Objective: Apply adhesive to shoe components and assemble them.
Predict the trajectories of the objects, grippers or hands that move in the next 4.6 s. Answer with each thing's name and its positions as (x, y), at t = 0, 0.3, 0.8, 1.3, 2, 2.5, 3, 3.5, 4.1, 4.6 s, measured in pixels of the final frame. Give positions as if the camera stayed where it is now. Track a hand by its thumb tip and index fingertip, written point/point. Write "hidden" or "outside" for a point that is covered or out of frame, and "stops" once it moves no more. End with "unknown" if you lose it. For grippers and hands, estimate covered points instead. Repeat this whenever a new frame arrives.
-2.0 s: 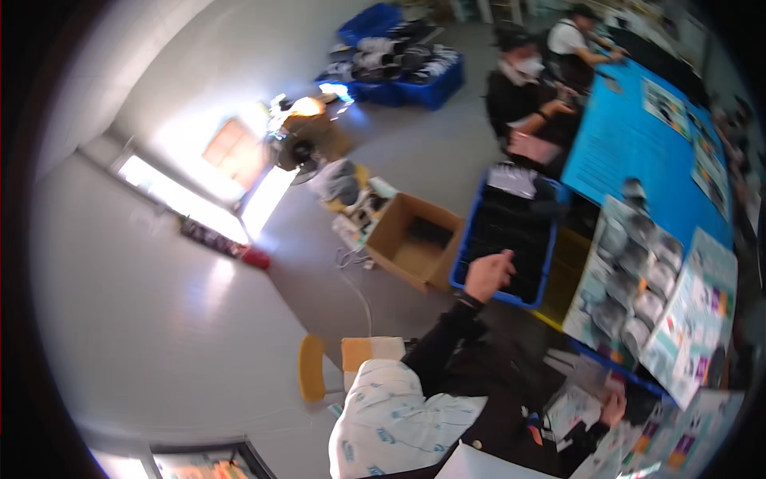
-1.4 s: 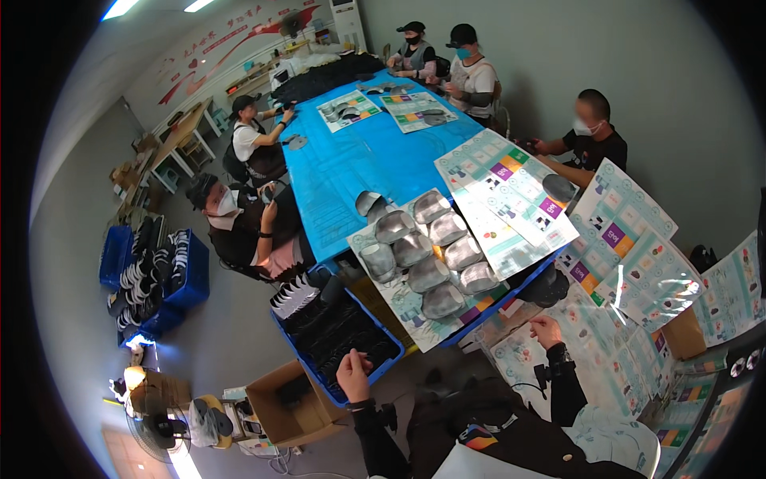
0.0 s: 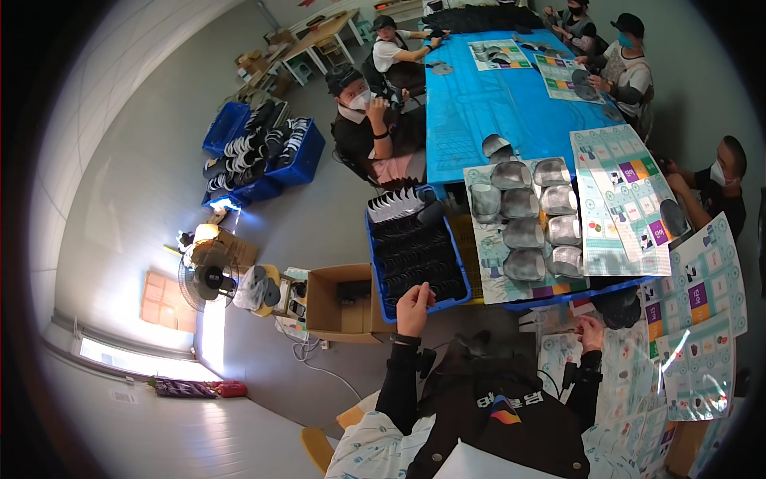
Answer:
left hand: (426, 282)/(431, 294) (442, 280)/(444, 291) (448, 281)/(446, 289) (432, 279)/(408, 252) (425, 278)/(394, 254) (429, 279)/(411, 257) (430, 280)/(417, 260) (429, 281)/(417, 263) stops

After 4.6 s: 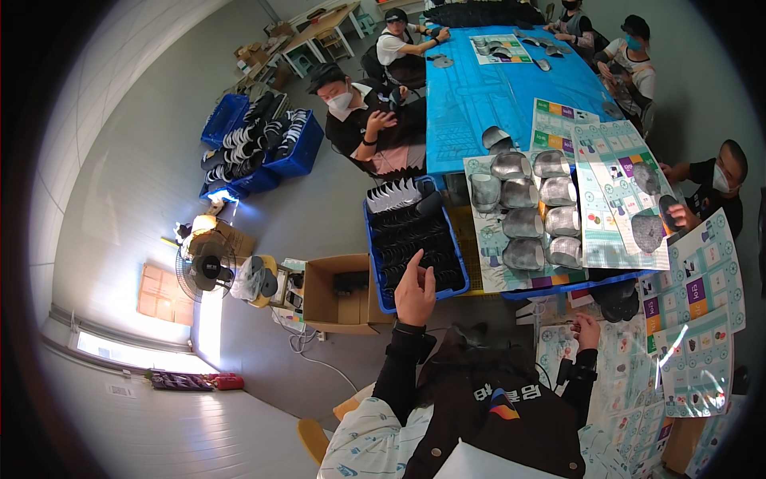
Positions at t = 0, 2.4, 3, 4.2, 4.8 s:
black curved shoe piece with white patch: hidden (643, 314) (643, 314) (629, 330) (537, 352)
left hand: (431, 267)/(422, 249) (454, 272)/(460, 257) (449, 277)/(443, 281) (554, 328)/(560, 283) (515, 321)/(516, 318)
right hand: (580, 314)/(577, 311) (613, 328)/(609, 331) (612, 322)/(610, 320) (623, 331)/(621, 339) (536, 348)/(566, 330)

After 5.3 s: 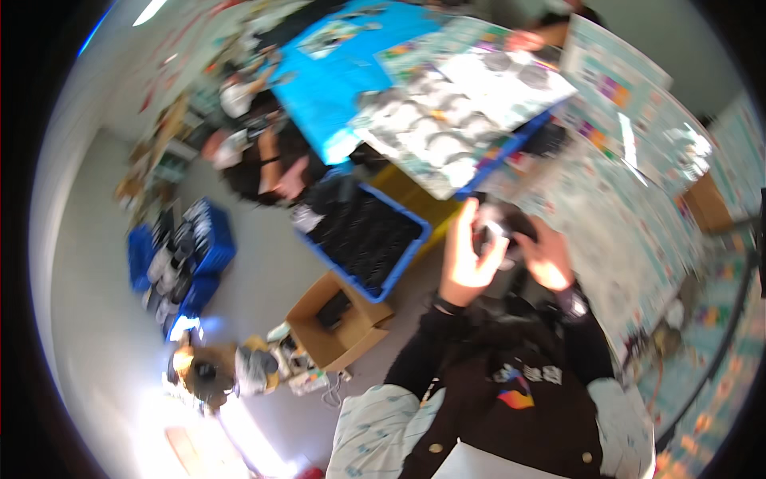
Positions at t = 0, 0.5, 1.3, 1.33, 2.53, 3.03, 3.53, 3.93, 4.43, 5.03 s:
black curved shoe piece with white patch: (502, 228) (535, 293) (523, 248) (515, 247) (562, 255) (614, 257) (603, 249) (606, 247) (610, 247) (615, 247)
adhesive spray gun with orange hose: hidden hidden hidden hidden (634, 331) (630, 339) (650, 323) (624, 261) (621, 262) (621, 272)
left hand: (498, 237)/(484, 210) (466, 467)/(390, 368) (505, 235)/(496, 229) (498, 237)/(488, 228) (538, 246)/(533, 241) (591, 248)/(588, 242) (581, 242)/(579, 233) (583, 239)/(581, 234) (589, 242)/(586, 239) (596, 246)/(591, 240)
right hand: (523, 234)/(525, 218) (549, 260)/(551, 247) (626, 402)/(630, 277) (629, 448)/(638, 272) (617, 337)/(630, 334) (619, 349)/(637, 343) (642, 331)/(643, 324) (625, 273)/(623, 267) (625, 271)/(622, 267) (623, 283)/(622, 280)

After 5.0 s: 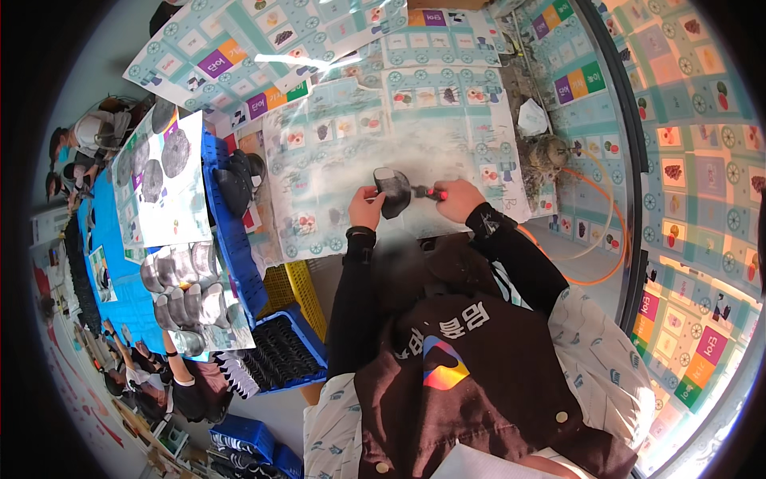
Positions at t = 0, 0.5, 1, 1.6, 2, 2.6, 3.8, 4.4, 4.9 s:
black curved shoe piece with white patch: (391, 192) (391, 191) (393, 191) (380, 192) (378, 195) (377, 194) (379, 194) (378, 187) (291, 253)
adhesive spray gun with orange hose: (427, 193) (424, 199) (428, 191) (412, 189) (390, 174) (382, 174) (391, 177) (507, 162) (503, 179)
left hand: (383, 190)/(375, 186) (380, 189)/(371, 186) (387, 189)/(377, 185) (364, 193)/(357, 192) (413, 213)/(411, 204) (410, 214)/(404, 196) (369, 238)/(365, 232) (400, 189)/(350, 183) (316, 242)/(270, 269)
right hand: (441, 198)/(437, 192) (431, 205)/(425, 200) (440, 196)/(436, 189) (421, 197)/(415, 188) (403, 181)/(398, 173) (395, 180)/(395, 175) (405, 180)/(404, 180) (507, 173)/(507, 162) (471, 167)/(469, 152)

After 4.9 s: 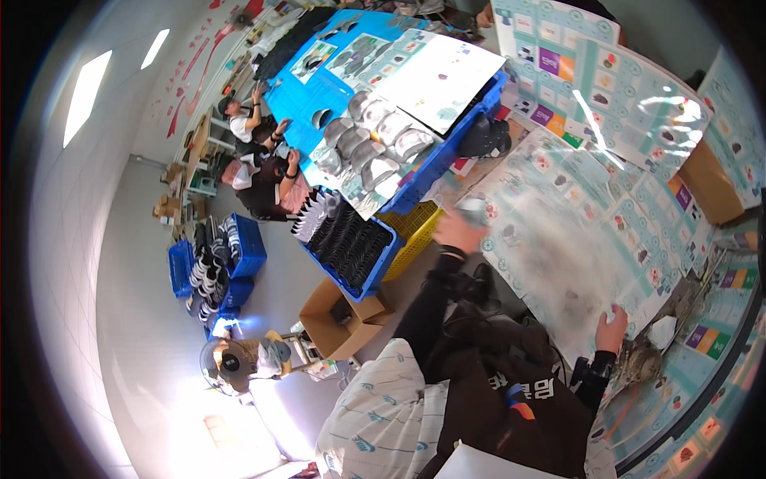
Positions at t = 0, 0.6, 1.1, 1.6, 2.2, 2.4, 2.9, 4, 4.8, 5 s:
black curved shoe piece with white patch: (472, 212) (336, 173) (343, 180) stops
left hand: (486, 229)/(443, 203) (360, 170)/(320, 181) (347, 196)/(327, 205) (380, 227)/(383, 228) (376, 212)/(378, 209) (376, 208)/(381, 203) (370, 203)/(375, 199) (373, 200)/(374, 197) stops
right hand: (605, 312)/(614, 303) (522, 246)/(523, 239) (458, 211)/(460, 203) (266, 234)/(249, 202) (432, 191)/(433, 193) (442, 189)/(440, 190) (426, 190)/(425, 191) (436, 192)/(436, 193) stops

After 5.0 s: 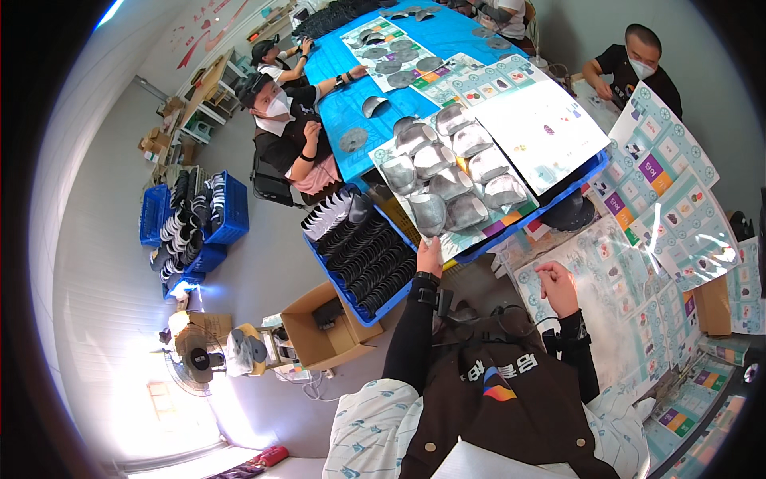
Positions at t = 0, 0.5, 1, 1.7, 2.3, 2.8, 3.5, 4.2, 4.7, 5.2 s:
black curved shoe piece: hidden hidden hidden hidden hidden (577, 209) (577, 209) (577, 209) (574, 208) (618, 317)
right hand: (541, 270)/(538, 272) (489, 291)/(479, 267) (530, 292)/(527, 288) (525, 291)/(524, 287) (528, 293)/(526, 288) (552, 322)/(552, 317) (563, 356)/(562, 353) (560, 400)/(561, 398) (546, 400)/(547, 399) (600, 369)/(621, 365)

